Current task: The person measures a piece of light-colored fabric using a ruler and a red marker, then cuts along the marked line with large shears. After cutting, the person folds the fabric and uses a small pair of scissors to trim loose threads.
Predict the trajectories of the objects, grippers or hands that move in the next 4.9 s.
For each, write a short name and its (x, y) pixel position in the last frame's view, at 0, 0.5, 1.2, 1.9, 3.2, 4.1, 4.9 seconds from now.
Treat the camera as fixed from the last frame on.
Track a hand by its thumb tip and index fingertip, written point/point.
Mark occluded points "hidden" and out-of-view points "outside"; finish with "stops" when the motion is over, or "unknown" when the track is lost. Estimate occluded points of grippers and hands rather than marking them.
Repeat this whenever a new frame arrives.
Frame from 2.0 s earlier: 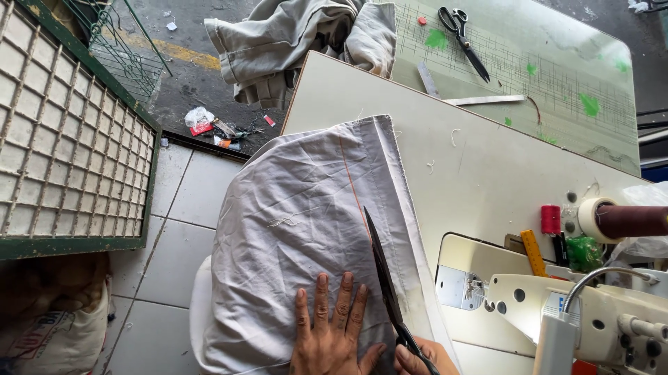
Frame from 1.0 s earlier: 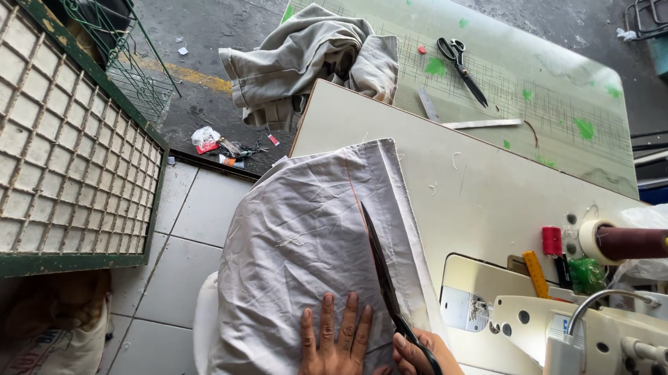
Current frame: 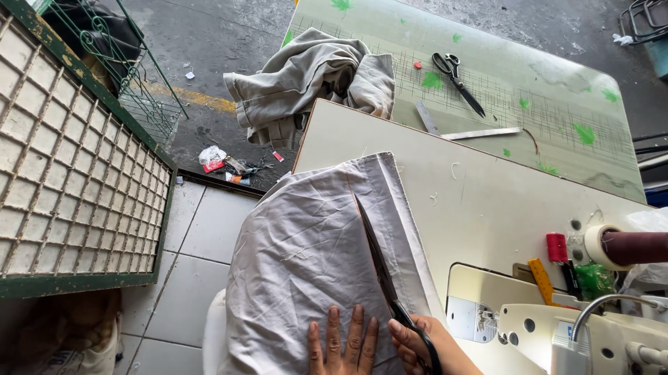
large black shears: (388, 290) (386, 278) (383, 278) (384, 277) (378, 269) (372, 266) (368, 266)
light gray fabric garment: (305, 272) (305, 272) (305, 266) (328, 267) (327, 267) (322, 271) (321, 270)
left hand: (372, 345)/(376, 319) (373, 345)/(376, 318) (362, 321)/(353, 294) (329, 173)/(331, 170) (332, 161)/(332, 167) (326, 156)/(332, 167) (326, 155)/(332, 167)
right hand: (387, 324)/(402, 343) (388, 300)/(393, 328) (378, 299)/(394, 320) (374, 298)/(391, 318) (369, 304)/(391, 318) (371, 290)/(374, 313) (361, 296)/(375, 315)

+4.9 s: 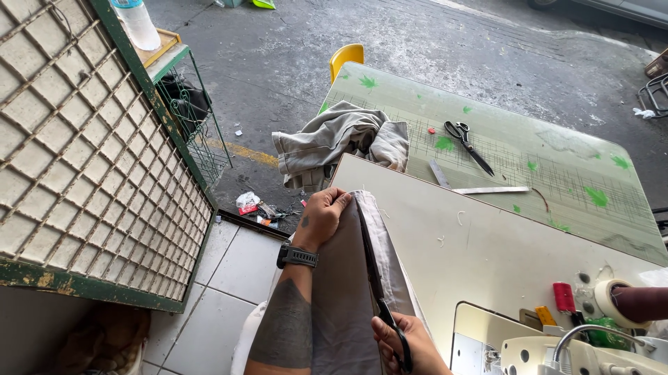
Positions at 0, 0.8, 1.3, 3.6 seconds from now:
large black shears: (378, 291) (376, 278) (375, 277) outside
light gray fabric garment: (337, 292) (337, 289) (336, 289) (324, 309)
left hand: (347, 195)/(351, 205) (348, 198)/(347, 210) (349, 200)/(342, 213) (322, 212)/(334, 206)
right hand: (370, 316)/(382, 336) (374, 297)/(376, 321) (365, 300)/(377, 319) outside

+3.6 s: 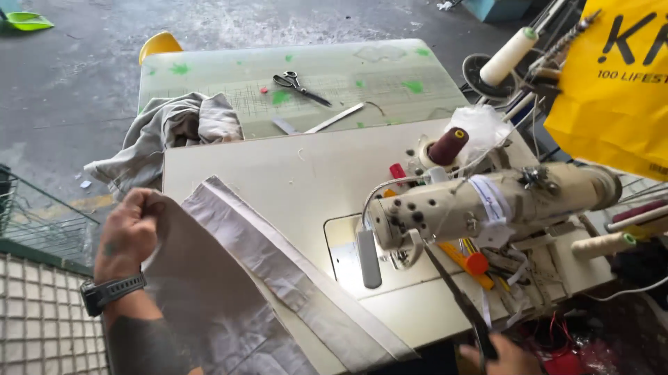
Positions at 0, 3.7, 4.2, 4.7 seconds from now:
large black shears: (468, 308) (451, 270) stops
light gray fabric garment: (209, 297) (158, 159) (243, 213) (243, 213)
long light gray fabric strip: (287, 271) hidden hidden (362, 362)
left hand: (150, 215)/(162, 203) (239, 182)/(200, 156) (298, 282)/(280, 278) (205, 333)/(207, 337)

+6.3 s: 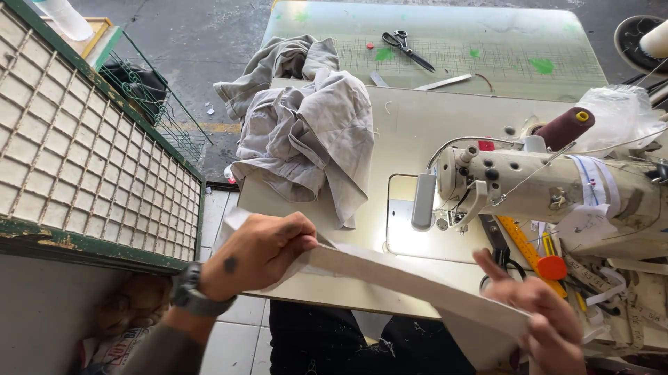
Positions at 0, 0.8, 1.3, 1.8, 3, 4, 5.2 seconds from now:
long light gray fabric strip: (386, 273) (373, 273) (390, 251) (336, 271) (383, 270) stops
left hand: (313, 241)/(305, 242) (271, 219)/(257, 224) (283, 218)/(277, 220) (172, 144)/(176, 159) (270, 241)/(263, 224) (260, 239)/(265, 224) (259, 240)/(260, 229)
right hand: (527, 313)/(525, 321) (506, 305)/(501, 291) (564, 325)/(558, 297) (503, 369)/(520, 363) (395, 323)/(393, 274) (400, 318)/(416, 265) (404, 320)/(408, 270)

